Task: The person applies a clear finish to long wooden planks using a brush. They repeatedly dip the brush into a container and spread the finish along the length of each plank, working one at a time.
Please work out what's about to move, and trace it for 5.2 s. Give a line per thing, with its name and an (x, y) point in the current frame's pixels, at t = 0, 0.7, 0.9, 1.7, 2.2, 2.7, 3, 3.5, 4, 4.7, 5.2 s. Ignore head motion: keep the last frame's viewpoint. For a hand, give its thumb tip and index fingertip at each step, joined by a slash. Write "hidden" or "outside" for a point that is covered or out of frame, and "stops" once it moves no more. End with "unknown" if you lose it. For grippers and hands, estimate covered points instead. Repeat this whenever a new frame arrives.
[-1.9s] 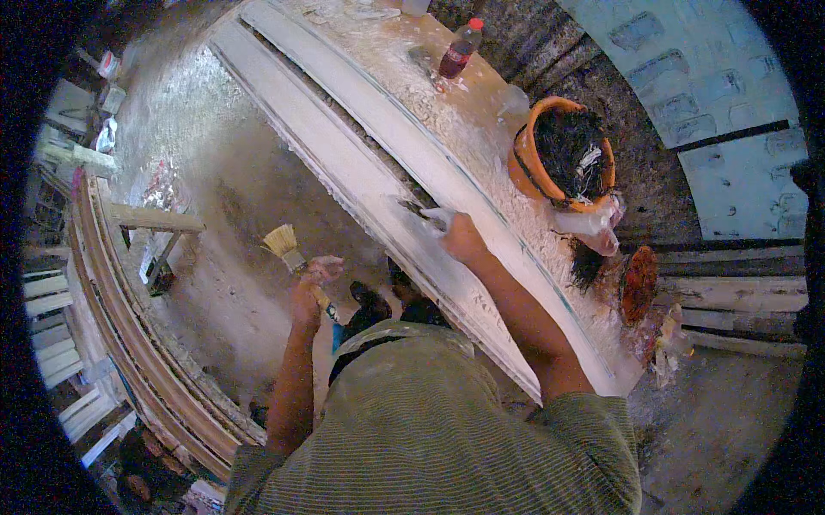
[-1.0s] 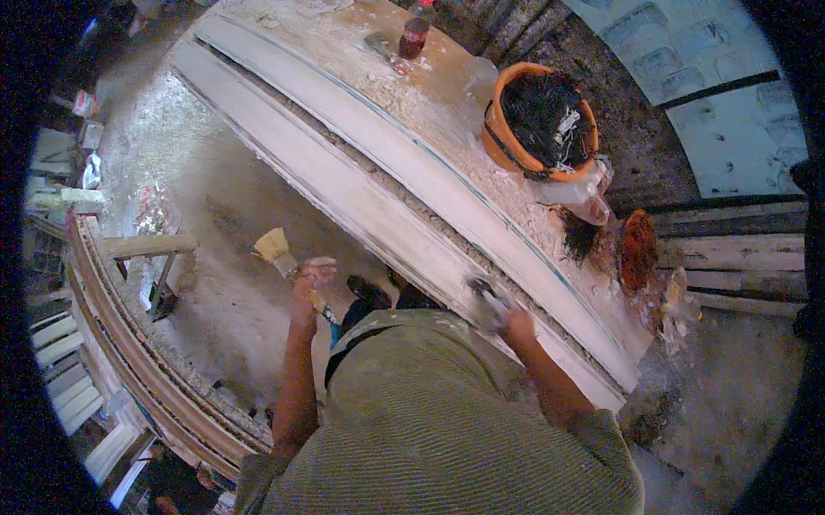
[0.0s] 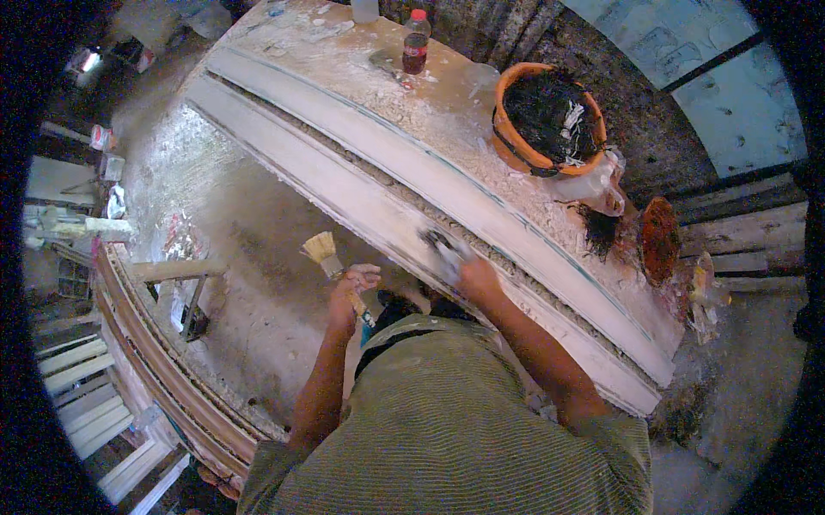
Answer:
paintbrush with yellow bristles: (333, 268) (300, 315) (298, 303) (242, 284) (186, 230) (184, 191) (169, 159) (149, 162) (155, 156) (173, 140) (186, 133)
small brush with dark bristles: (440, 245) (416, 245) (370, 215) (310, 138) (275, 122) (304, 147) (246, 107) (229, 125) (215, 119) (355, 192) (240, 114)
left hand: (355, 279)/(366, 286) (323, 318)/(332, 315) (321, 310)/(332, 308) (260, 281)/(271, 282) (201, 227)/(210, 226) (196, 195)/(203, 195) (179, 165)/(186, 165) (154, 161)/(164, 163) (163, 161)/(169, 165) (183, 151)/(189, 156) (194, 146)/(201, 153)
right hand: (453, 274)/(445, 253) (431, 268)/(420, 251) (386, 234)/(373, 216) (328, 163)/(332, 155) (285, 140)/(287, 132) (314, 173)/(301, 149) (252, 127)/(251, 119) (231, 138)/(229, 126) (215, 138)/(221, 133) (359, 216)/(361, 198) (243, 130)/(247, 129)

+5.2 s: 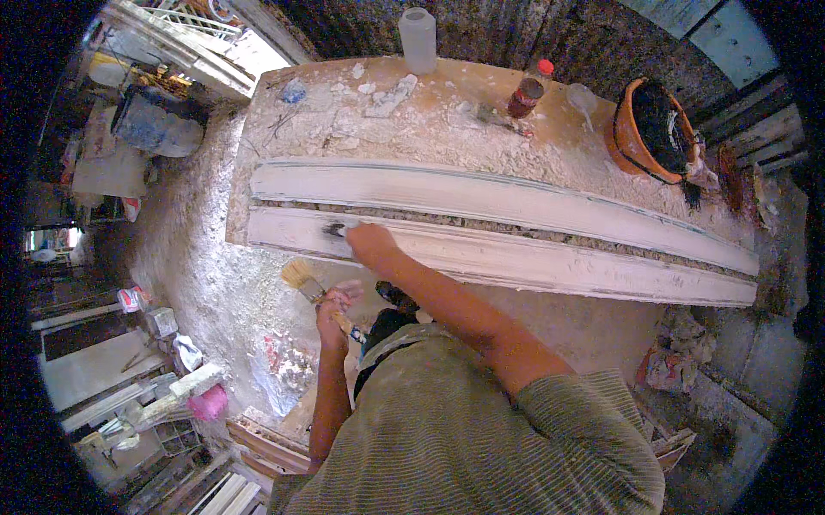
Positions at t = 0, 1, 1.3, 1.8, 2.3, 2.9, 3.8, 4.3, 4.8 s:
paintbrush with yellow bristles: (312, 291) (318, 260) (266, 259) (206, 240) (206, 254) (309, 174) (596, 333) (567, 322) (559, 319)
small brush with dark bristles: (342, 230) (406, 242) (522, 230) (458, 182) (293, 169) (322, 170) (450, 177) (480, 180) (469, 181)
left hand: (337, 301)/(349, 303) (340, 272)/(352, 278) (271, 257)/(285, 247) (220, 236)/(227, 232) (221, 255)/(228, 250) (318, 197)/(339, 188) (423, 183)/(433, 175) (462, 175)/(466, 174) (448, 177)/(455, 174)
right hand: (359, 246)/(362, 242) (417, 274)/(423, 256) (537, 248)/(538, 234) (480, 198)/(471, 182) (303, 181)/(306, 169) (300, 213)/(323, 196) (572, 339)/(576, 338) (539, 333)/(541, 332) (530, 332)/(537, 327)

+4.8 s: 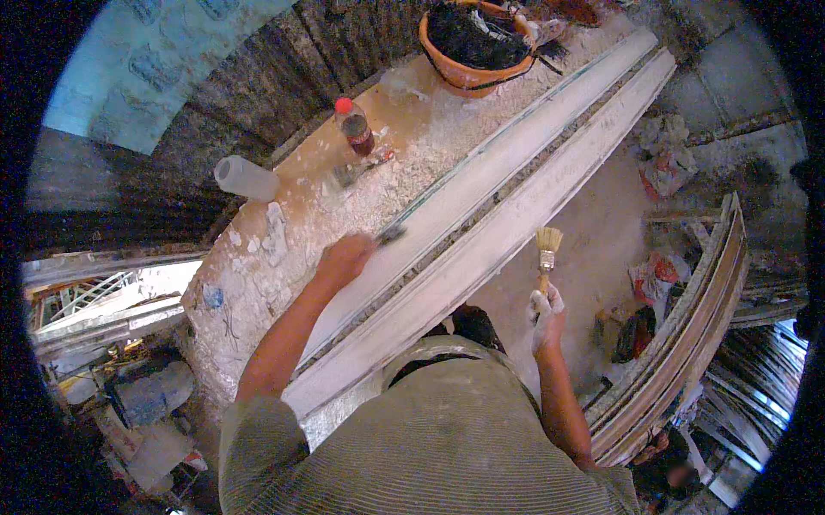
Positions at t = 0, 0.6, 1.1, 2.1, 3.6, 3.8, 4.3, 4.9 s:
paintbrush with yellow bristles: (547, 261) (575, 220) (641, 224) (673, 160) (553, 246) (540, 276) (467, 331) (423, 324)
small brush with dark bristles: (384, 238) (477, 161) (568, 92) (611, 59) (623, 306) (597, 317) (511, 347) (414, 427)
left hand: (367, 252)/(370, 244) (451, 177)/(448, 175) (538, 102)/(535, 96) (580, 76)/(580, 70) (596, 293)/(595, 295) (565, 310)/(564, 310) (488, 345)/(484, 341) (405, 398)/(397, 394)
right hand: (535, 292)/(537, 282) (570, 249)/(571, 240) (633, 245)/(634, 240) (670, 175)/(671, 173) (572, 236)/(568, 229) (558, 264)/(554, 258) (487, 321)/(478, 310) (444, 315)/(433, 301)

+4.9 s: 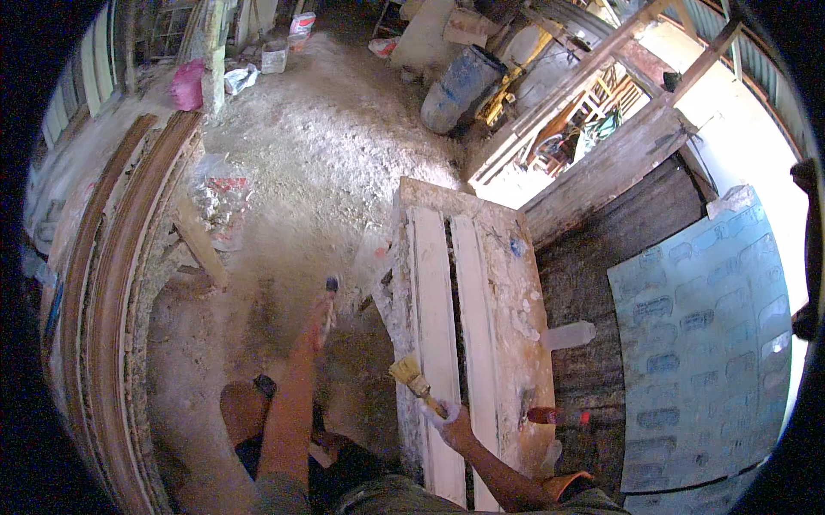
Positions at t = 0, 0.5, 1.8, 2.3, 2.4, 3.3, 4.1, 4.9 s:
paintbrush with yellow bristles: (419, 386) (441, 358) (463, 356) (463, 459) (468, 473) outside outside hidden
small brush with dark bristles: (330, 294) (311, 310) (434, 306) (505, 346) (501, 347) (515, 348) stops
left hand: (330, 299)/(334, 295) (308, 337)/(303, 317) (416, 329)/(421, 322) (482, 340)/(494, 334) (483, 339)/(495, 331) (469, 468)/(483, 466) outside outside
right hand: (423, 410)/(430, 406) (425, 383)/(426, 386) (443, 358)/(440, 372) (450, 461)/(438, 467) (455, 480)/(447, 483) outside outside outside

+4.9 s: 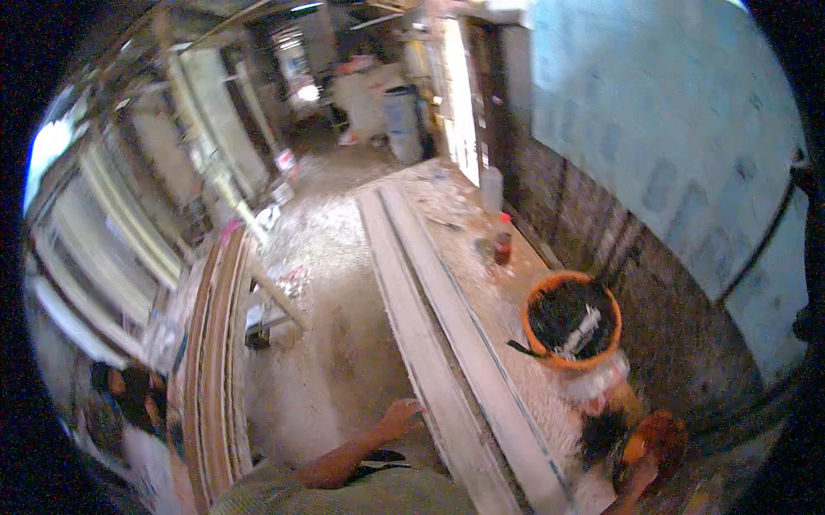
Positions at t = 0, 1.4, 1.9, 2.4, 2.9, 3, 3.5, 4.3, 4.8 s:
paintbrush with yellow bristles: hidden (227, 449) outside outside (152, 474) (191, 475) (160, 399) (167, 321) (186, 265)
left hand: (421, 426)/(423, 411) outside outside (382, 439)/(388, 435) (370, 412)/(374, 411) (368, 397)/(370, 396) (350, 344)/(354, 344) (349, 355)/(352, 355) (349, 346)/(353, 349)
right hand: (641, 457)/(653, 449) (235, 459)/(234, 453) outside outside (168, 477)/(176, 478) (182, 469)/(189, 468) (169, 390)/(174, 392) (178, 312)/(181, 312) (200, 276)/(200, 275)

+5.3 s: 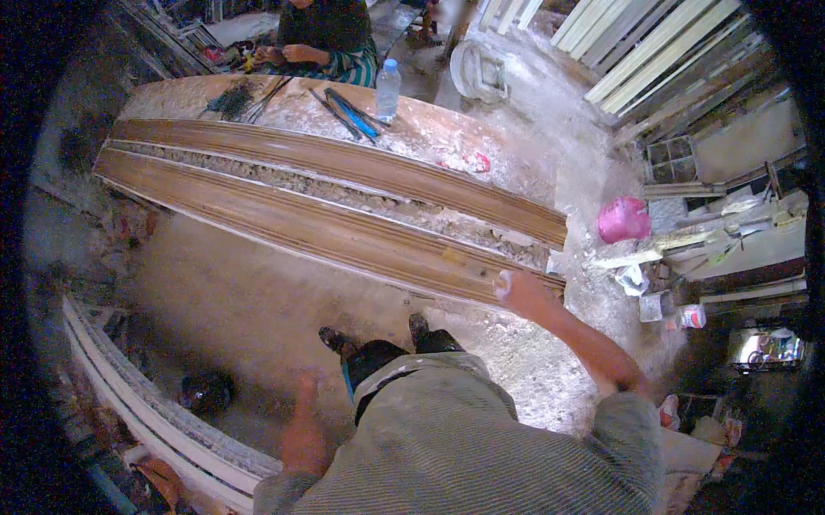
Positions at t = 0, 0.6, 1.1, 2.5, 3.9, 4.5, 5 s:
paintbrush with yellow bristles: (478, 270) (550, 295) (548, 234) (360, 79) (118, 117) (124, 85) (144, 125)
left hand: (317, 361)/(314, 360) (341, 358)/(337, 357) (369, 353)/(366, 351) (275, 354)/(278, 354) (137, 294)/(147, 294) (118, 265)/(123, 266) (113, 237)/(118, 241)
right hand: (497, 278)/(504, 273) (572, 302)/(574, 302) (561, 259)/(565, 259) (337, 120)/(340, 118) (118, 108)/(121, 107) (115, 103)/(117, 104) (140, 137)/(147, 134)

